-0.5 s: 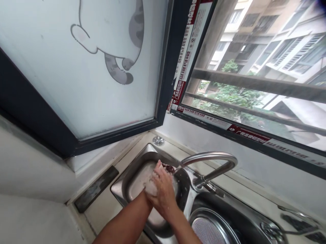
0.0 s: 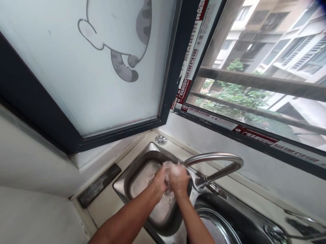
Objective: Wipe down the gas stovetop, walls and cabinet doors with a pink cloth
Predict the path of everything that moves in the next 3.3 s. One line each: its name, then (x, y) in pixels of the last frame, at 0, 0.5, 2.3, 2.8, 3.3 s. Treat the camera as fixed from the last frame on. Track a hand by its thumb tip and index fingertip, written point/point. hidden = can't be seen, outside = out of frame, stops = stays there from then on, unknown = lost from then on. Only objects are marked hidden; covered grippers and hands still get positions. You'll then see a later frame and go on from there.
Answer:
pink cloth: (172, 171) (177, 178) (177, 177) (174, 169) (176, 185)
right hand: (171, 169)/(171, 168) (178, 161)/(179, 163) (171, 160)/(173, 164) (182, 169)/(178, 163) (189, 165)/(186, 167)

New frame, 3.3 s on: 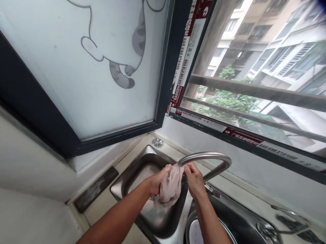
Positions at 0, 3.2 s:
pink cloth: (171, 184) (171, 170)
left hand: (174, 165)/(179, 179) (175, 185)/(172, 171)
right hand: (183, 165)/(181, 167) (172, 168)/(172, 169)

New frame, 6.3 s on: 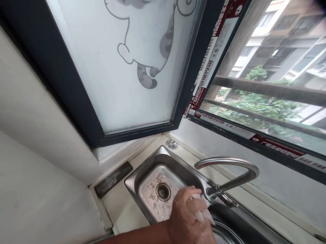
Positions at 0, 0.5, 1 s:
pink cloth: (200, 209) (191, 228) outside

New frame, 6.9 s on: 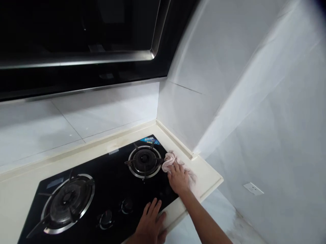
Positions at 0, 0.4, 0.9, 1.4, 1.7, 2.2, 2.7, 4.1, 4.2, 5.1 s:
pink cloth: (177, 169) (182, 192) (176, 153) (209, 170) (201, 185) (210, 177) (209, 174) (194, 200) (193, 203) outside
left hand: (164, 234)/(166, 217) (166, 235)/(166, 217) (161, 226)/(162, 216) (163, 228)/(163, 216) (159, 227)/(165, 216) (160, 227)/(165, 215) (159, 230)/(166, 216) (162, 220)/(165, 207) (180, 213)/(177, 194) outside
right hand: (170, 173)/(168, 167) (171, 194)/(170, 187) (166, 153)/(166, 147) (205, 169)/(208, 161) (188, 191)/(189, 183) (209, 174)/(210, 169) (202, 170)/(203, 166) unknown

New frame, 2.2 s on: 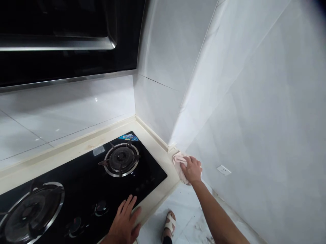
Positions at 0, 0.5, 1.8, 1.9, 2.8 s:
pink cloth: (184, 166) (182, 164) (165, 191) (163, 194) outside
left hand: (136, 222)/(141, 210) (135, 225)/(141, 211) (138, 215)/(141, 202) (153, 205)/(150, 188) outside
right hand: (183, 164)/(185, 159) (176, 161)/(178, 157) unknown

